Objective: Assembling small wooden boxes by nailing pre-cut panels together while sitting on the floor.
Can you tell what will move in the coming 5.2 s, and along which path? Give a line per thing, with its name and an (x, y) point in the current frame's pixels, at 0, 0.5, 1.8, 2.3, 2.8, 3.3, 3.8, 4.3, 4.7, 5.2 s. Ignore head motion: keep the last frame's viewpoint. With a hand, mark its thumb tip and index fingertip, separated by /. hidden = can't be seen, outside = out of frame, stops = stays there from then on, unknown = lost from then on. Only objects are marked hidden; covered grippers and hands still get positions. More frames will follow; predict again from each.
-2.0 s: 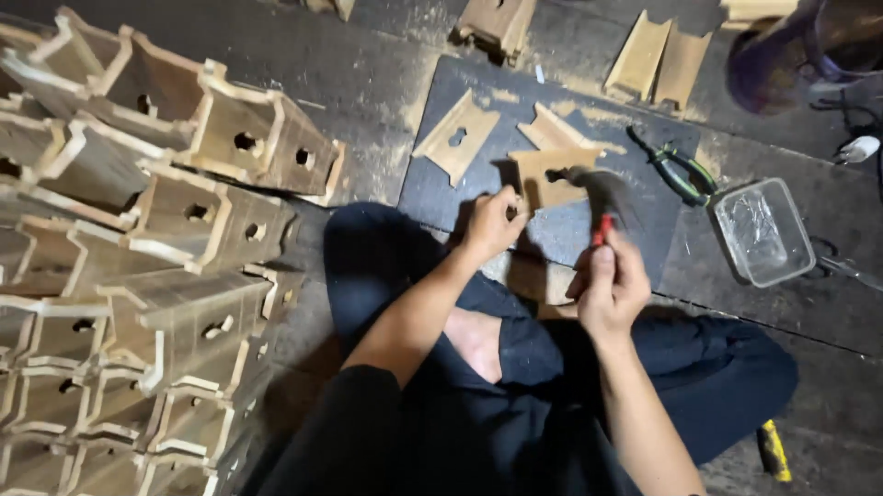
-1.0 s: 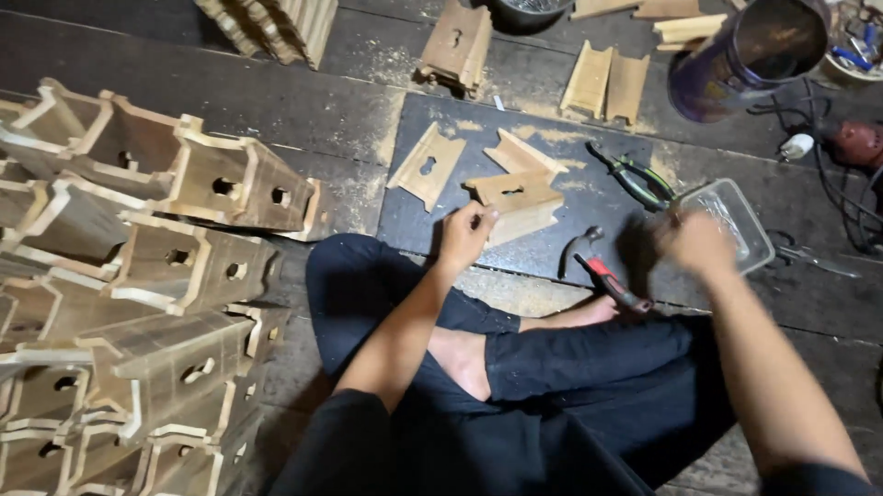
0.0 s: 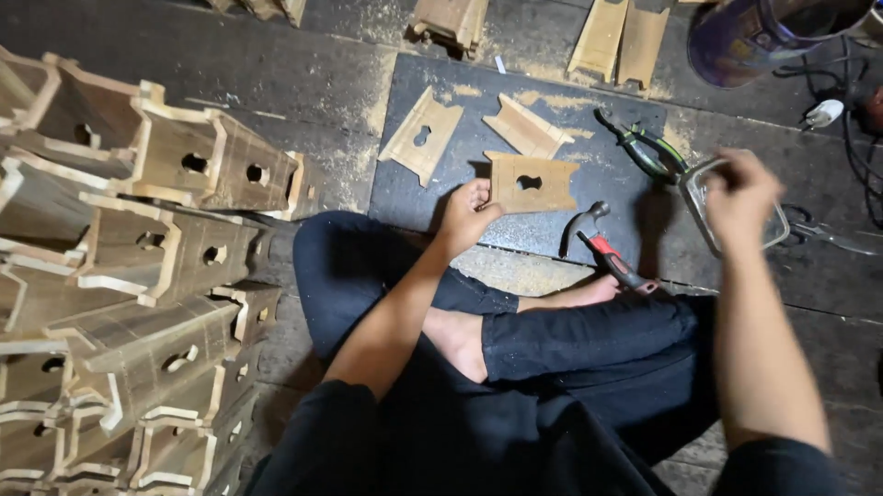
claw hammer with red and black handle: (603, 248) (603, 248) (603, 248) (603, 248) (603, 248) (603, 248) (620, 224) (582, 236) (614, 237) (561, 230)
left hand: (499, 211)/(500, 188) (504, 211)/(501, 191) (507, 212)/(503, 194) (509, 214)/(504, 195) (513, 204)/(497, 186) stops
right hand: (723, 182)/(717, 152) (534, 206)/(535, 202) (546, 220)/(541, 182) (543, 225)/(535, 186) (537, 210)/(520, 201) (537, 211)/(529, 194) (621, 241)/(621, 229) (582, 253)/(576, 233) (612, 255)/(619, 221) (561, 249)/(560, 231)

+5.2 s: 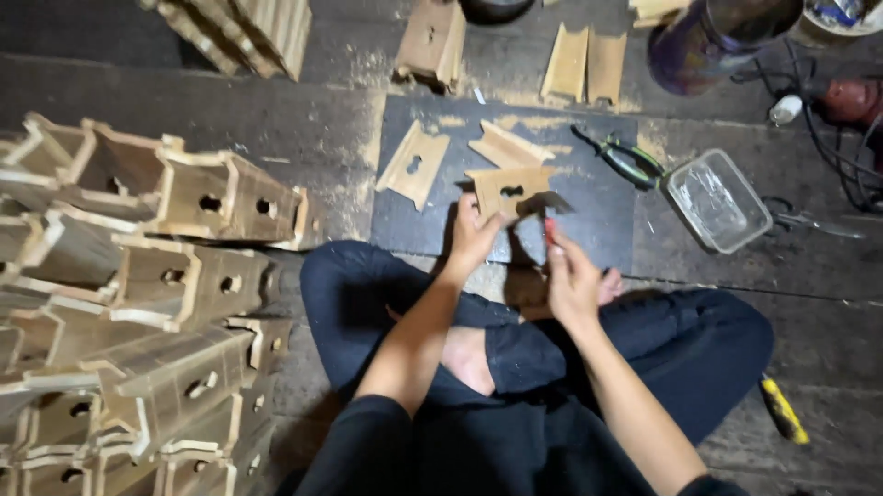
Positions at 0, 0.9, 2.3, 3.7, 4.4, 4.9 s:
claw hammer with red and black handle: (549, 227) (590, 227) (622, 231) stops
partly assembled wooden box: (510, 192) (509, 196) (416, 172) (502, 218) (509, 221) (518, 223)
wooden panel with keyhole cutout: (509, 147) (509, 147) (497, 165) (504, 191) (510, 195) (515, 196)
left hand: (505, 212)/(485, 198) (500, 217)/(483, 201) (439, 217)/(395, 157) (471, 218)/(465, 204) (476, 227)/(470, 213) (504, 228)/(498, 204)
right hand: (553, 250)/(551, 234) (594, 245)/(595, 220) (526, 182)/(531, 171) (543, 219)/(544, 214) (555, 223)/(553, 216) (555, 225)/(552, 217)

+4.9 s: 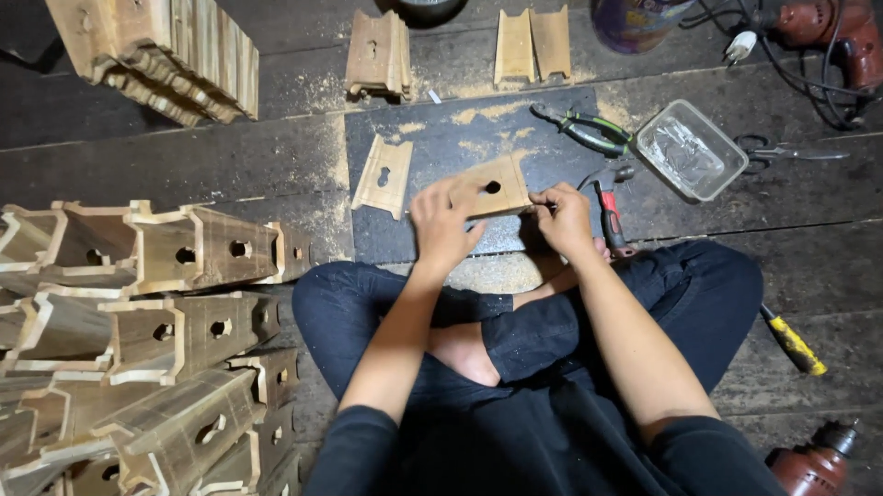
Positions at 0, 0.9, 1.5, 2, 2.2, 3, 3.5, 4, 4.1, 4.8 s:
left hand: (486, 221)/(475, 199) (494, 210)/(494, 197) (497, 208)/(490, 198) (493, 206)/(487, 198) stops
right hand: (537, 208)/(532, 201) (538, 206)/(535, 205) (628, 135)/(626, 126) (675, 157)/(683, 152) (668, 157)/(683, 154) (645, 182)/(656, 182) (626, 189)/(641, 175) (634, 191)/(635, 181) (636, 195)/(639, 185) (626, 180)/(626, 174)

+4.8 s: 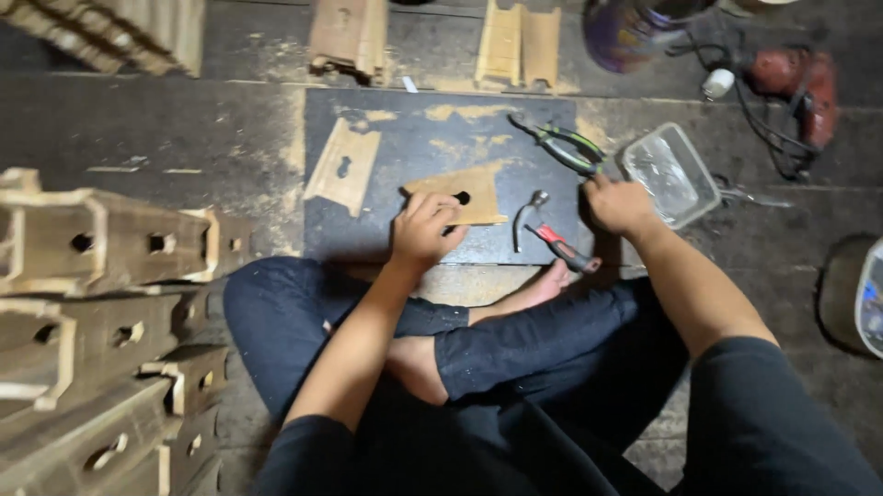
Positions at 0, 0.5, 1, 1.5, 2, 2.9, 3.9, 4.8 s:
claw hammer with red and black handle: (548, 238) (548, 238) hidden hidden hidden hidden (554, 222) (519, 228)
right hand: (598, 199)/(598, 192) (576, 188)/(572, 158) (503, 220)/(490, 214) (501, 221)/(493, 210) (501, 222)/(492, 211) (491, 221)/(486, 218) (561, 242)/(572, 229) (520, 260)/(522, 229)

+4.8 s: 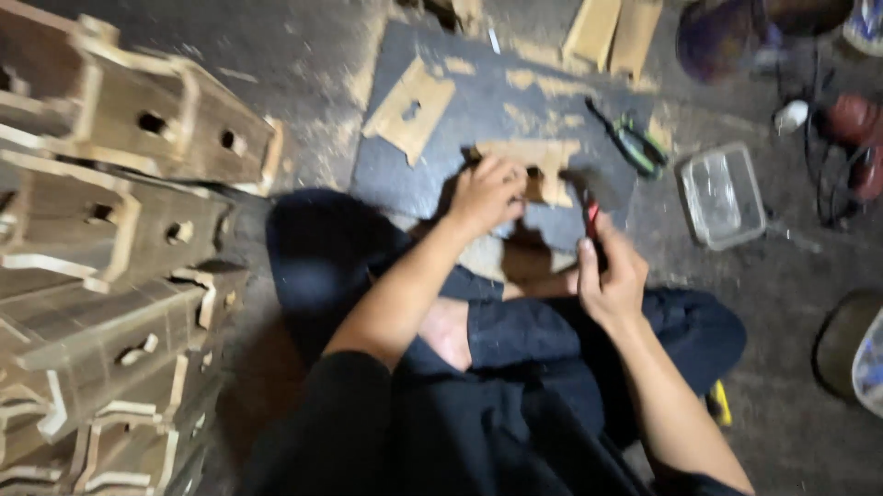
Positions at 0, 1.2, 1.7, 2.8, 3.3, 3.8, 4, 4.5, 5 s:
claw hammer with red and black handle: (592, 215) (575, 224) (580, 218) (595, 181) stops
partly assembled wooden box: (535, 196) (539, 188) (543, 179) (515, 191) (531, 189) (535, 189) (533, 189) (525, 184) (519, 186)
left hand: (521, 205)/(521, 191) (525, 200)/(524, 190) (528, 195)/(530, 177) (491, 205)/(474, 188) (500, 205)/(488, 188) (497, 203)/(488, 188) (496, 205)/(487, 192) (498, 200)/(485, 196) (497, 197)/(486, 200)
right hand: (582, 246)/(594, 216) (573, 251)/(579, 227) (577, 248)/(584, 225) (650, 215)/(651, 199) (625, 230)/(623, 227) (624, 232)/(636, 229) (667, 203)/(669, 202) (531, 191)/(516, 188) (520, 193)/(507, 186)

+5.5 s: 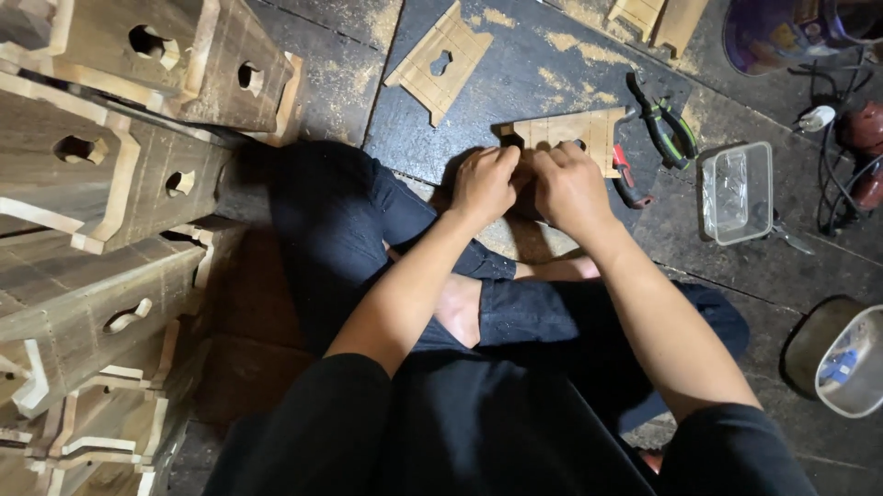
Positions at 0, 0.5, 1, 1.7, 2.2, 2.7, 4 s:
claw hammer with red and black handle: (621, 164) (621, 164) (621, 164) (621, 164) (621, 164) (621, 164) (679, 158)
partly assembled wooden box: (555, 146) (557, 152) (558, 163) (549, 163) (547, 160) (554, 156) (565, 160)
left hand: (508, 177)/(508, 168) (523, 177)/(515, 168) (523, 182)/(515, 168) (526, 181)/(515, 170) (524, 181)/(514, 173) (518, 181)/(516, 167) (519, 170)/(511, 158)
right hand: (544, 170)/(539, 171) (548, 172)/(548, 161) (557, 178)/(569, 171) (543, 170)/(548, 173) (542, 171)/(545, 171) (544, 167)/(544, 170) (675, 189)/(695, 177)

